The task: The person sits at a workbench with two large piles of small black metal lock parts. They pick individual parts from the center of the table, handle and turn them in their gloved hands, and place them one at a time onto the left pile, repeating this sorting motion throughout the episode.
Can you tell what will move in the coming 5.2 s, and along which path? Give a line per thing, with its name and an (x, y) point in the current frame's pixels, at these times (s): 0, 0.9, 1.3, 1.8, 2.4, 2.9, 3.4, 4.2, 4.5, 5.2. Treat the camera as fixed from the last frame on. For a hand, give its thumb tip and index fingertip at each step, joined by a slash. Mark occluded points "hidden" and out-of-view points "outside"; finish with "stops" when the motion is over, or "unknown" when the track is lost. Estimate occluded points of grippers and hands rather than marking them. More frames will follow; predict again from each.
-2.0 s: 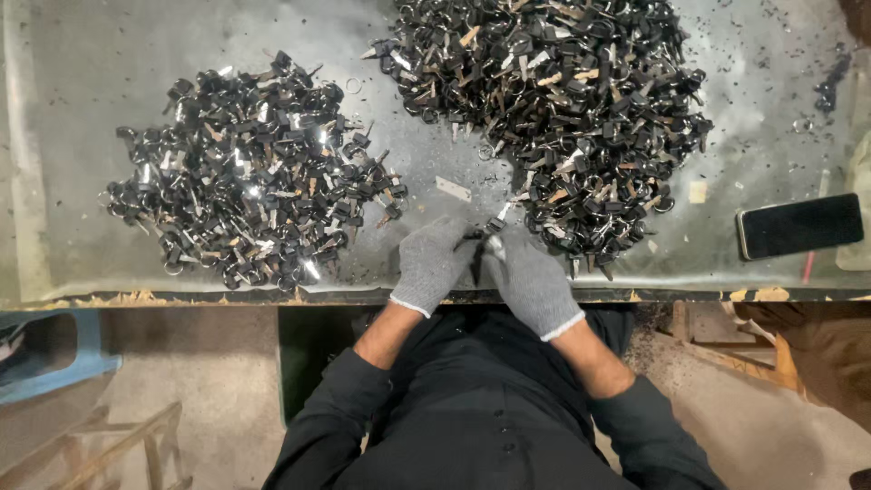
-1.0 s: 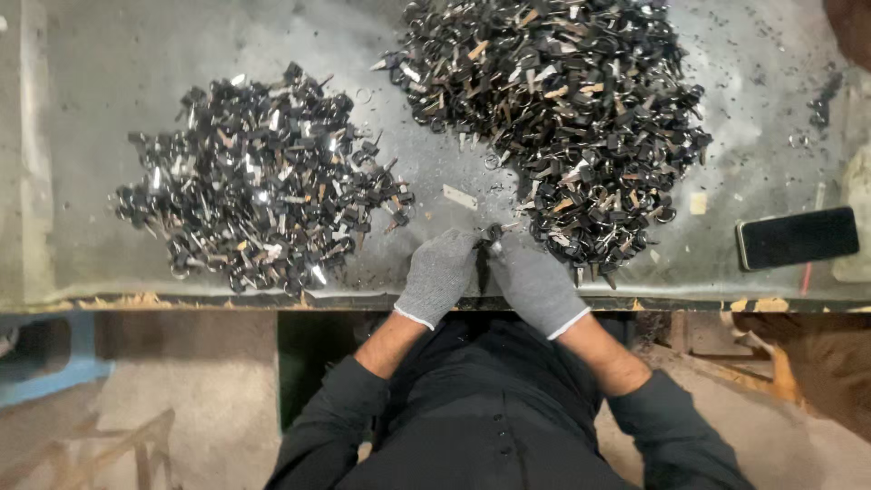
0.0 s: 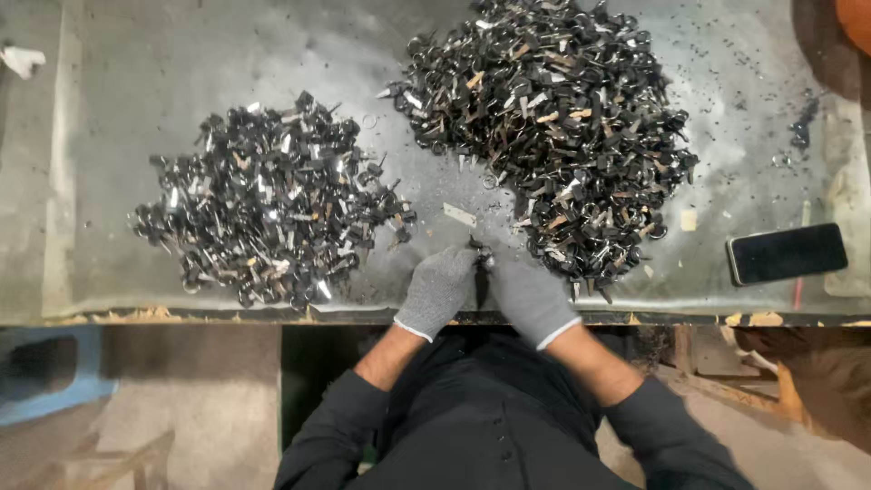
black-headed keys on a ring: (482, 253) (483, 249) (482, 257) (486, 257) (484, 256) (489, 258) (492, 251) (488, 267) (400, 223) hidden
left hand: (469, 268)/(470, 260) (464, 272)/(464, 246) (469, 280)/(467, 278) (475, 289)/(467, 278) (482, 273)/(473, 245) (476, 273)/(474, 268) (469, 279)/(483, 255) (477, 282)/(471, 285) (449, 240)/(439, 240) (487, 262)/(492, 254)
right hand: (495, 273)/(495, 240) (478, 276)/(486, 272) (498, 276)/(502, 262) (486, 287)/(495, 273) (502, 290)/(519, 255) (494, 279)/(505, 272) (493, 288)/(506, 262) (499, 285)/(506, 252) (496, 286)/(508, 265) (513, 279)/(517, 266)

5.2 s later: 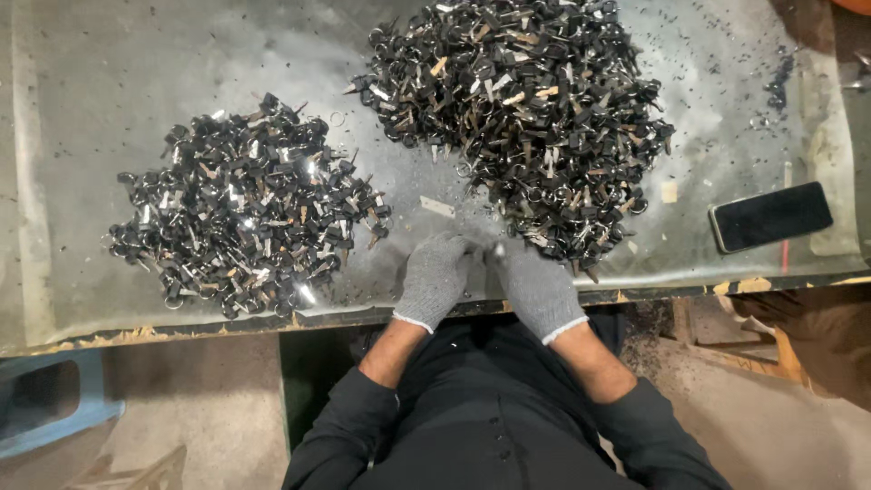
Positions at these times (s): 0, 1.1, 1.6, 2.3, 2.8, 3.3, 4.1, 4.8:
black-headed keys on a ring: (482, 250) (492, 239) (456, 252) (460, 251) (457, 249) (465, 253) (460, 250) (471, 250)
left hand: (471, 252)/(477, 244) (468, 231)/(464, 196) (448, 261)/(443, 232) (442, 265)/(451, 248) (440, 261)/(443, 230) (448, 273)/(446, 265) (454, 280)/(450, 280) (469, 253)/(477, 238)
right hand: (501, 266)/(504, 253) (474, 305)/(483, 283) (464, 271)/(467, 221) (469, 264)/(463, 227) (473, 268)/(475, 260) (479, 273)/(485, 261) (468, 293)/(472, 248) (479, 283)/(492, 264)

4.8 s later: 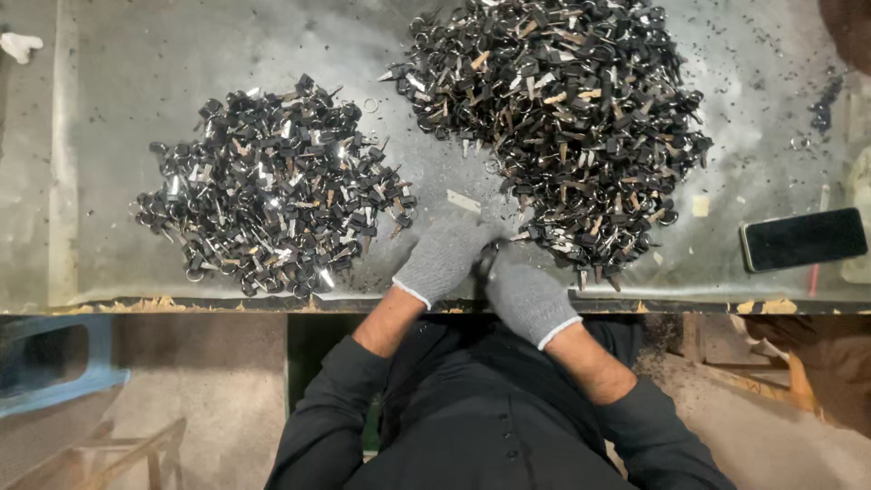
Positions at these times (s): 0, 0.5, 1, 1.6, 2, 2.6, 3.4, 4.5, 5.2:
left hand: (488, 251)/(498, 236) (472, 258)/(470, 247) (471, 256)/(472, 247) (467, 259)/(471, 247) (468, 258)/(472, 246) (465, 264)/(474, 238) (472, 269)/(466, 271) (469, 256)/(462, 225) (472, 252)/(467, 227)
right hand: (495, 281)/(509, 264) (496, 259)/(505, 254) (494, 266)/(507, 254) (501, 259)/(504, 226) (495, 270)/(504, 262) (484, 274)/(495, 226) (498, 266)/(514, 263) (492, 273)/(499, 244) (495, 270)/(503, 241)

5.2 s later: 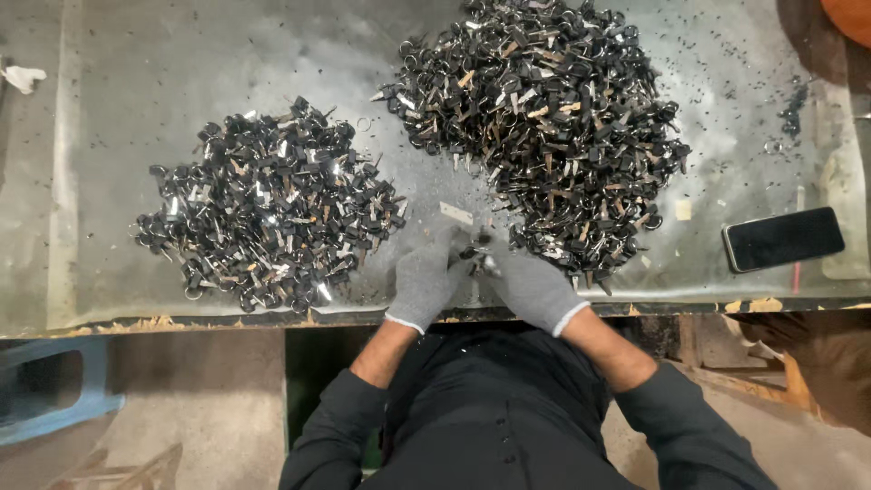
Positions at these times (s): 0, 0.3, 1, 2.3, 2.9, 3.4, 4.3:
left hand: (467, 262)/(461, 237) (463, 266)/(465, 260) (462, 267)/(473, 252) (464, 274)/(467, 260) (472, 256)/(470, 229) (462, 267)/(467, 256) (461, 271)/(464, 239)
right hand: (490, 278)/(497, 250) (499, 256)/(500, 241) (497, 268)/(499, 237) (496, 273)/(503, 240) (480, 290)/(493, 281) (490, 264)/(499, 255) (479, 280)/(485, 245)

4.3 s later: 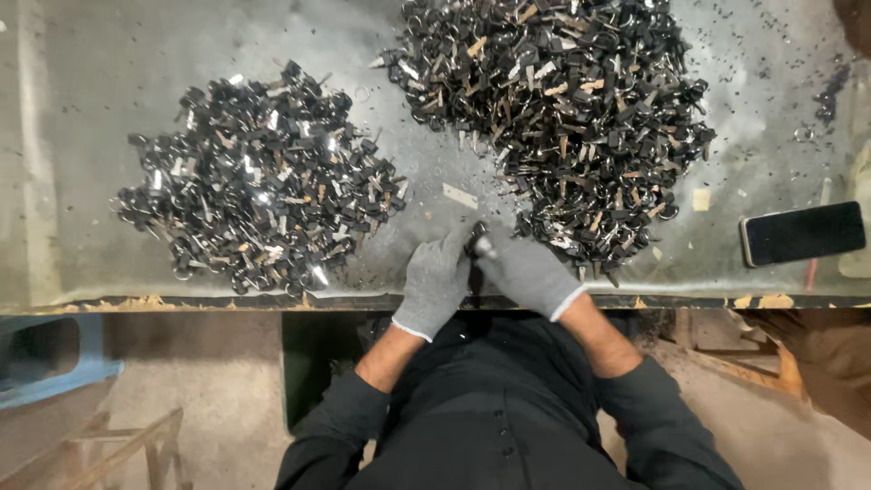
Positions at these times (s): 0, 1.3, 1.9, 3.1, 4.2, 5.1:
left hand: (462, 257)/(466, 223) (451, 228)/(443, 236) (477, 245)/(479, 228) (469, 246)/(467, 224) (461, 249)/(465, 237) (464, 250)/(459, 214)
right hand: (480, 267)/(487, 230) (498, 284)/(511, 273) (506, 257)/(518, 247) (491, 264)/(501, 257) (481, 258)/(488, 250) (485, 248)/(498, 236)

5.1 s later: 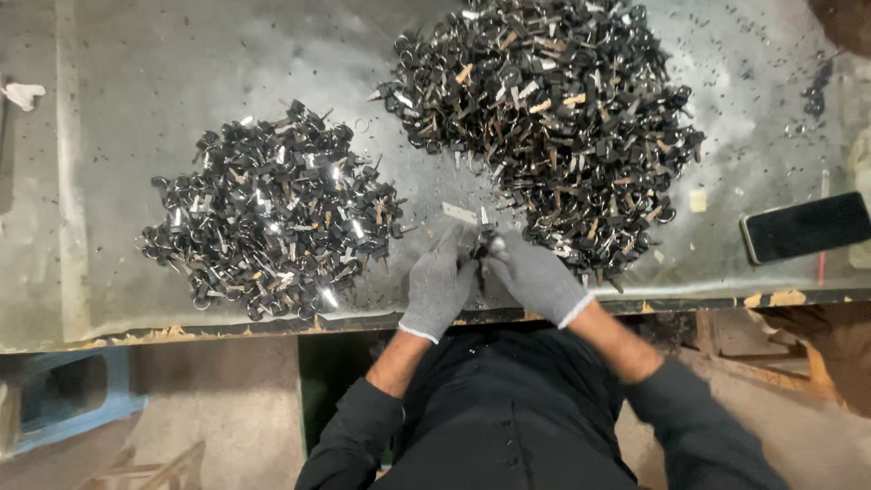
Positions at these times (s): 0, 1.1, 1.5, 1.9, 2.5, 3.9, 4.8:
left hand: (470, 265)/(462, 230) (471, 255)/(469, 247) (465, 265)/(477, 239) (469, 263)/(473, 248) (472, 260)/(479, 247) (471, 266)/(468, 247) (466, 265)/(477, 241)
right hand: (490, 261)/(503, 249) (498, 269)/(514, 243) (487, 271)/(495, 245) (491, 274)/(494, 240) (509, 265)/(511, 260) (493, 271)/(495, 245) (489, 273)/(494, 251)

